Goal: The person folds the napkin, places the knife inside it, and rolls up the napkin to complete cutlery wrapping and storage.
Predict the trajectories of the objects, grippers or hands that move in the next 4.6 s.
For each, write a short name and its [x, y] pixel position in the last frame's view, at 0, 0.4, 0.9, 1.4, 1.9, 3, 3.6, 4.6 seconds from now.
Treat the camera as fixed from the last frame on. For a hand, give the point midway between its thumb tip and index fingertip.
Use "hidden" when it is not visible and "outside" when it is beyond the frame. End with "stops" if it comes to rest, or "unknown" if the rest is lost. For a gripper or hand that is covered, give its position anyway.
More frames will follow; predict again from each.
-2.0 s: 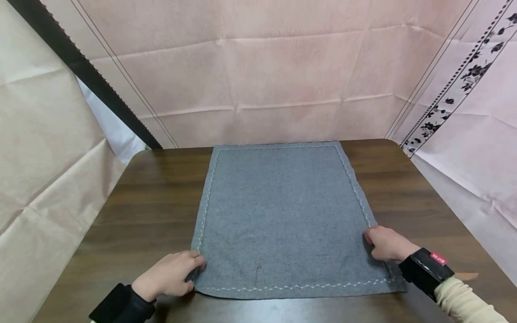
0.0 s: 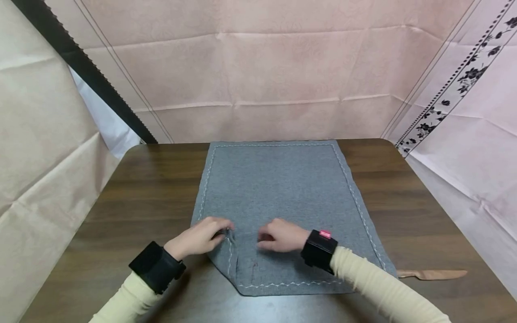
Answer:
gray stitched cloth napkin: [282, 211] [284, 210] [285, 209] [288, 208] [286, 204] [290, 207] [291, 204] [294, 199]
left hand: [228, 234] [230, 231] [233, 233] [230, 240] [231, 241] [244, 236] [252, 233] [261, 231]
right hand: [258, 246] [239, 243] [251, 234] [260, 218] [253, 209] [281, 195] [292, 189] [301, 180]

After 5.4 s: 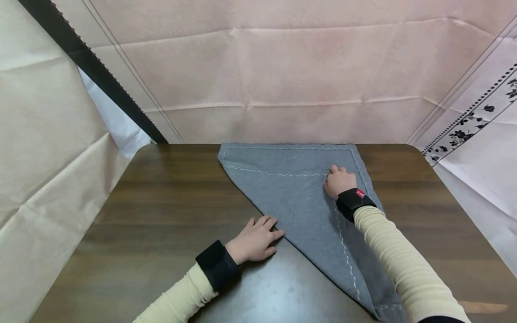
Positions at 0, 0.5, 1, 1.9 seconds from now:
gray stitched cloth napkin: [311, 201] [314, 196] [321, 194] [324, 188]
right hand: [326, 181] [335, 173] [341, 167] [348, 158]

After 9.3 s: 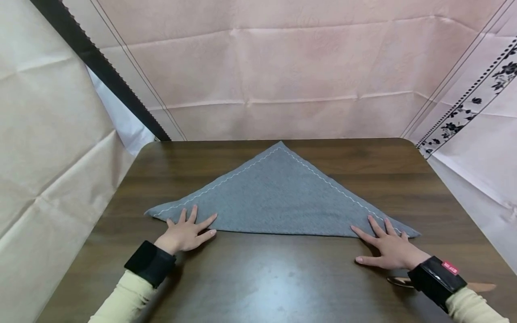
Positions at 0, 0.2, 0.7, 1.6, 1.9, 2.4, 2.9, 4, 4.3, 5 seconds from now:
copper table knife: [403, 283] [403, 283] [403, 283] [403, 283] [403, 283] [403, 283] [403, 283] [444, 278] stops
right hand: [351, 243] [353, 247] [356, 249] [394, 249] [406, 257] [427, 273] [439, 291] [435, 285] [434, 280] [428, 280]

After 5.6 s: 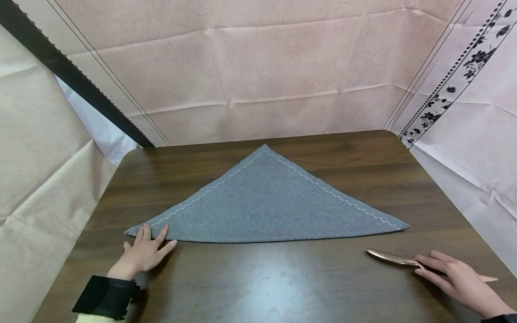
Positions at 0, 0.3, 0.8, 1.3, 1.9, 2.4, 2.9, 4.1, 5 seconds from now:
copper table knife: [422, 266] [423, 262] [413, 257] [404, 252] [392, 248] [386, 246] [377, 243] [357, 239] [339, 233]
right hand: [413, 266] [413, 264] [404, 258] [397, 254] [388, 250] [381, 246] [373, 244] [353, 238] [336, 232]

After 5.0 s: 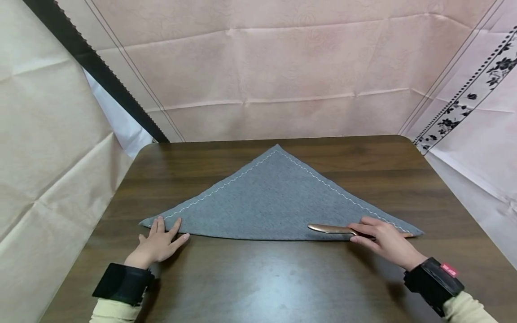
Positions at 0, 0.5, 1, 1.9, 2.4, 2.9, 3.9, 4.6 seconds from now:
copper table knife: [357, 232] [346, 228] [336, 226] [323, 223] [315, 220] [305, 220] [278, 223] [275, 228]
right hand: [347, 234] [337, 230] [327, 228] [314, 225] [306, 223] [296, 222] [271, 226] [270, 230]

